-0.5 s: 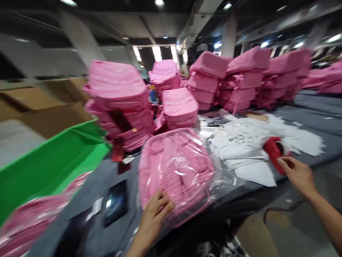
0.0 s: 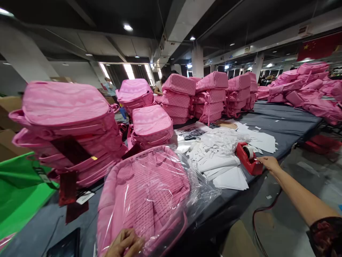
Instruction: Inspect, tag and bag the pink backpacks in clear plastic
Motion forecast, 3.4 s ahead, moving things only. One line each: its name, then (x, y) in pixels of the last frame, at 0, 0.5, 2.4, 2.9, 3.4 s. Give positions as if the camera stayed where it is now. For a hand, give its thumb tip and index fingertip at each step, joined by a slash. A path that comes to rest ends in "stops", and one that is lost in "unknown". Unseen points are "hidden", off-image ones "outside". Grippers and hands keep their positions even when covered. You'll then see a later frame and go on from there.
pink backpack in clear plastic bag: (148, 202) (148, 201) (153, 194) (154, 196) (147, 203)
right hand: (256, 156)/(259, 160) (246, 168)/(253, 176) unknown

